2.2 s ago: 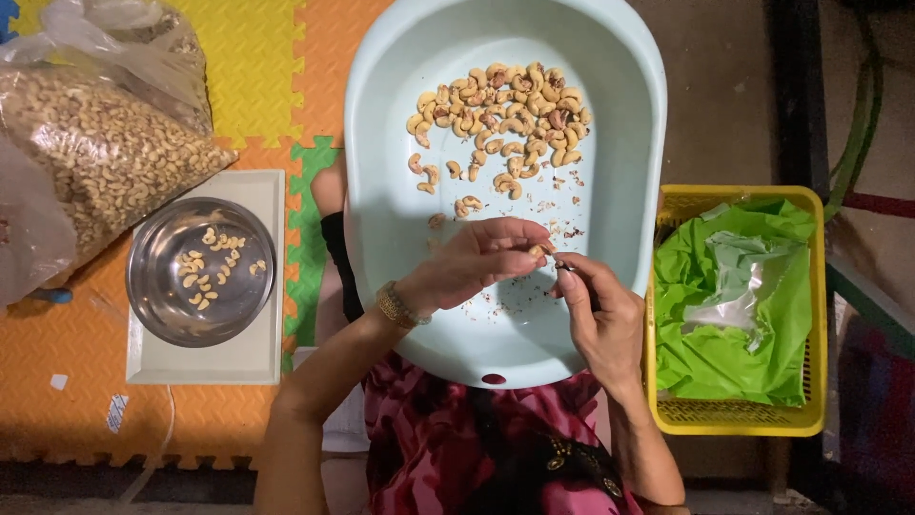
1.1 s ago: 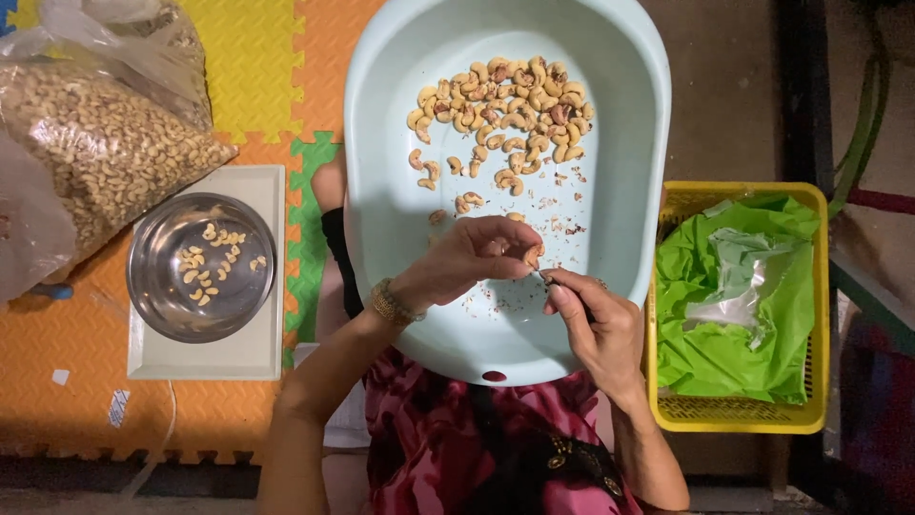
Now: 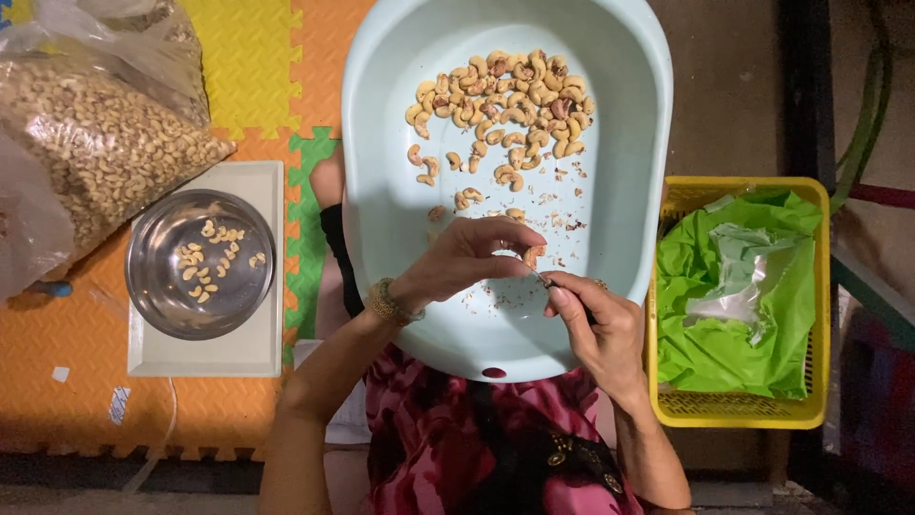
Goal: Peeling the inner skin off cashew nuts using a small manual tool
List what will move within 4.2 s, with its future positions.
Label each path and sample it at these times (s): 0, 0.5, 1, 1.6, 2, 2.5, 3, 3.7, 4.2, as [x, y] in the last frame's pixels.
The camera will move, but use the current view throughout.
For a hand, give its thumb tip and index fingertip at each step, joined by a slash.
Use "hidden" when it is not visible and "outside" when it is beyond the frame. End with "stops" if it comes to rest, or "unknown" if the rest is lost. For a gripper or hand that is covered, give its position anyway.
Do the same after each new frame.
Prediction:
small black-handled peeling knife: [548, 282] [546, 281] [548, 276] [554, 269] [554, 274] [551, 268] [553, 266] [562, 262] [552, 269]
left hand: [520, 273]/[537, 245] [520, 273]/[534, 247] [522, 272]/[539, 244] [530, 270]/[541, 243] [528, 272]/[537, 246] [529, 274]/[534, 246] [532, 272]/[533, 246] [538, 267]/[540, 242] [526, 264]/[533, 239]
right hand: [558, 290]/[543, 278] [551, 287]/[540, 277] [555, 284]/[551, 271] [561, 277]/[555, 264] [560, 284]/[555, 268] [558, 277]/[555, 264] [559, 277]/[555, 266] [567, 270]/[562, 260] [556, 279]/[550, 269]

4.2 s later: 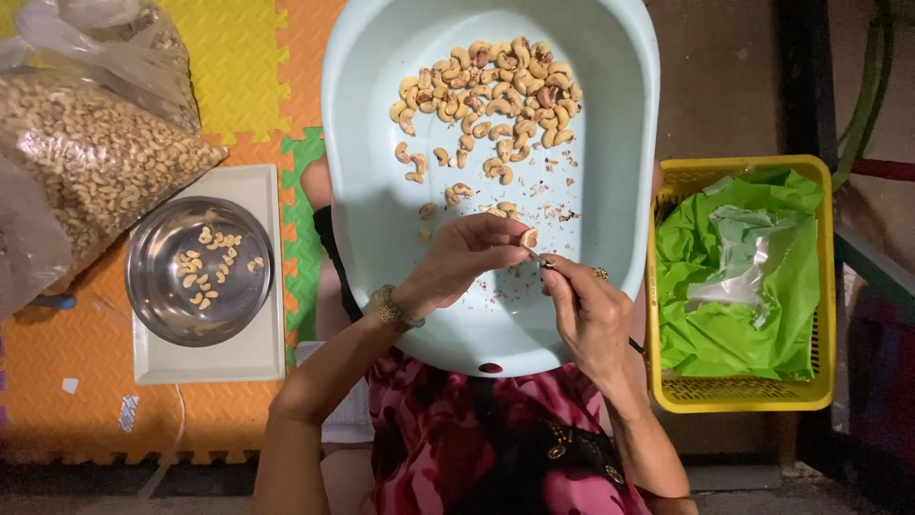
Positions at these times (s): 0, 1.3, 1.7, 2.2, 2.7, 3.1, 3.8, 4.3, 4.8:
small black-handled peeling knife: [545, 263] [542, 256] [537, 259] [535, 252] [538, 250] [541, 249] [556, 233] [546, 252] [540, 252]
right hand: [549, 272]/[543, 263] [545, 262]/[538, 252] [541, 266]/[533, 257] [539, 261]/[541, 251] [542, 252]/[542, 246] [543, 256]/[539, 248] [561, 243]/[560, 234] [553, 257]/[540, 248] [545, 260]/[535, 250]

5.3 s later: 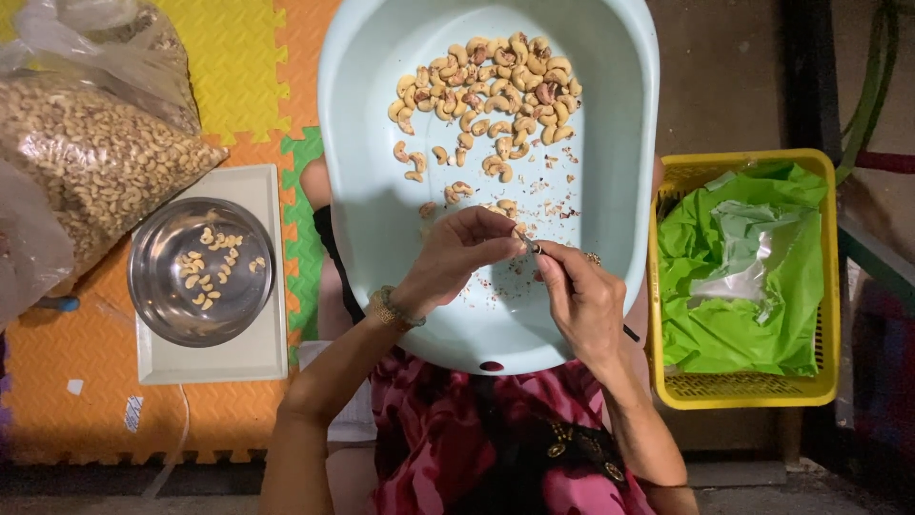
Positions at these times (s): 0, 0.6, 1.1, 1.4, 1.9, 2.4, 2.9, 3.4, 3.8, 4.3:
left hand: [518, 248]/[516, 228] [509, 242]/[509, 228] [511, 248]/[518, 224] [511, 250]/[521, 224] [509, 245]/[517, 225] [511, 253]/[521, 229] [503, 245]/[515, 223] [513, 255]/[517, 230] [520, 256]/[517, 231] [499, 243]/[511, 216]
right hand: [540, 254]/[532, 245] [541, 246]/[540, 243] [552, 247]/[539, 237] [533, 258]/[536, 234] [540, 258]/[533, 244] [555, 253]/[550, 235] [543, 264]/[532, 248] [542, 260]/[533, 245] [549, 250]/[544, 239] [568, 252]/[548, 239]

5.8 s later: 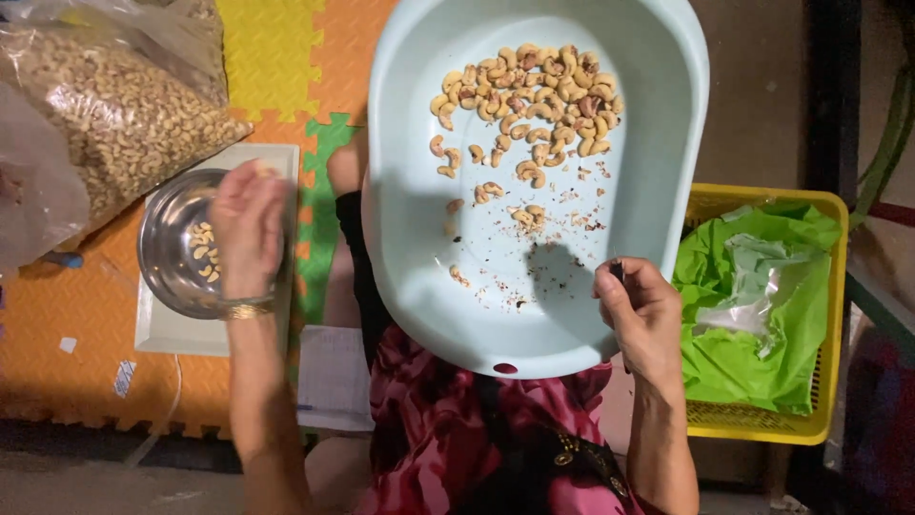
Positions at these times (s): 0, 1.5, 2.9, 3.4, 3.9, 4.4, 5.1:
small black-handled peeling knife: [616, 272] [597, 249] [582, 279] [580, 278] [581, 276] [590, 271] [580, 272]
cashew nut: hidden [567, 241] [570, 256] [568, 258] [566, 260] [563, 255] [560, 253]
left hand: [271, 180]/[254, 164] [555, 250]/[563, 238] [554, 270]/[569, 246] [552, 277]/[566, 250] [552, 276]/[563, 251] [552, 276]/[561, 245] [551, 275]/[556, 246]
right hand: [603, 274]/[599, 275] [574, 250]/[581, 242] [586, 289]/[572, 276] [585, 286]/[572, 275] [582, 282]/[574, 270] [595, 280]/[587, 266] [582, 280]/[576, 270]

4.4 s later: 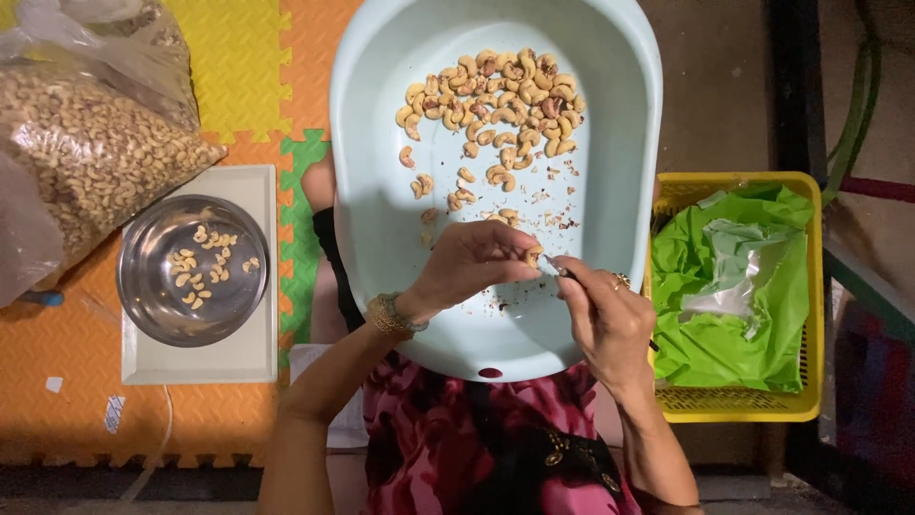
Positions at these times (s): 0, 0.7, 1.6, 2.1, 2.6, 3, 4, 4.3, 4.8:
small black-handled peeling knife: [562, 270] [552, 272] [554, 276] [551, 278] stops
right hand: [567, 279]/[558, 265] [555, 279]/[548, 270] [560, 285]/[545, 273] [559, 287]/[542, 277] [555, 287]/[540, 283] [554, 283]/[545, 273] [551, 288]/[538, 280] stops

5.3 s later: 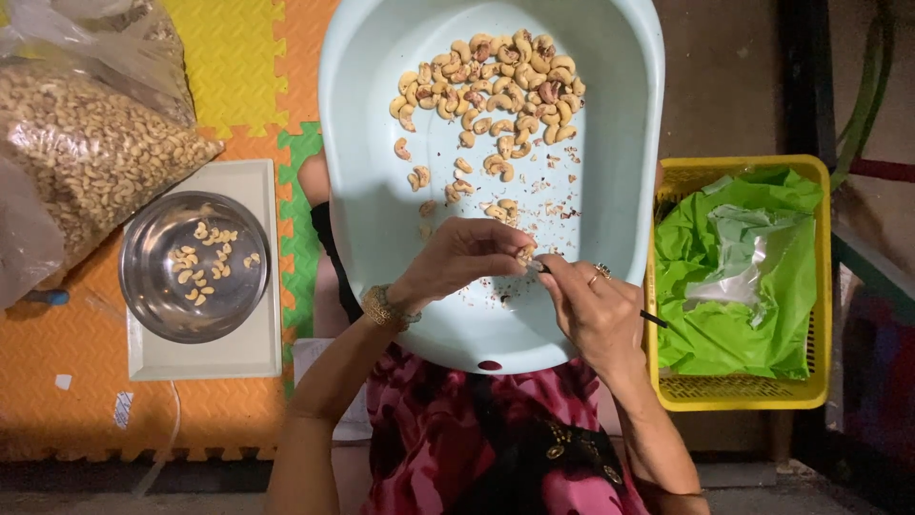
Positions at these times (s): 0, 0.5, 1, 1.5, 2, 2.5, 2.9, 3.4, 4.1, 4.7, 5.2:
small black-handled peeling knife: [543, 267] [552, 265] [540, 266] [541, 261] [543, 261] [543, 258] [545, 253] [552, 257] [562, 247] [575, 255] [568, 257]
left hand: [515, 273]/[523, 247] [519, 271]/[526, 245] [517, 271]/[525, 243] [517, 266]/[523, 242] [515, 264]/[521, 239] [520, 269]/[519, 241] [520, 267]/[519, 242] [511, 254]/[520, 234] [513, 260]/[517, 247] [463, 243]/[453, 206] [229, 249]/[179, 242]
right hand: [545, 271]/[543, 263] [555, 270]/[548, 260] [544, 274]/[535, 268] [545, 264]/[545, 250] [546, 269]/[537, 257] [546, 266]/[544, 254] [551, 256]/[554, 249] [559, 262]/[548, 250] [569, 255]/[572, 247] [574, 262]/[578, 253] [571, 262]/[573, 256]

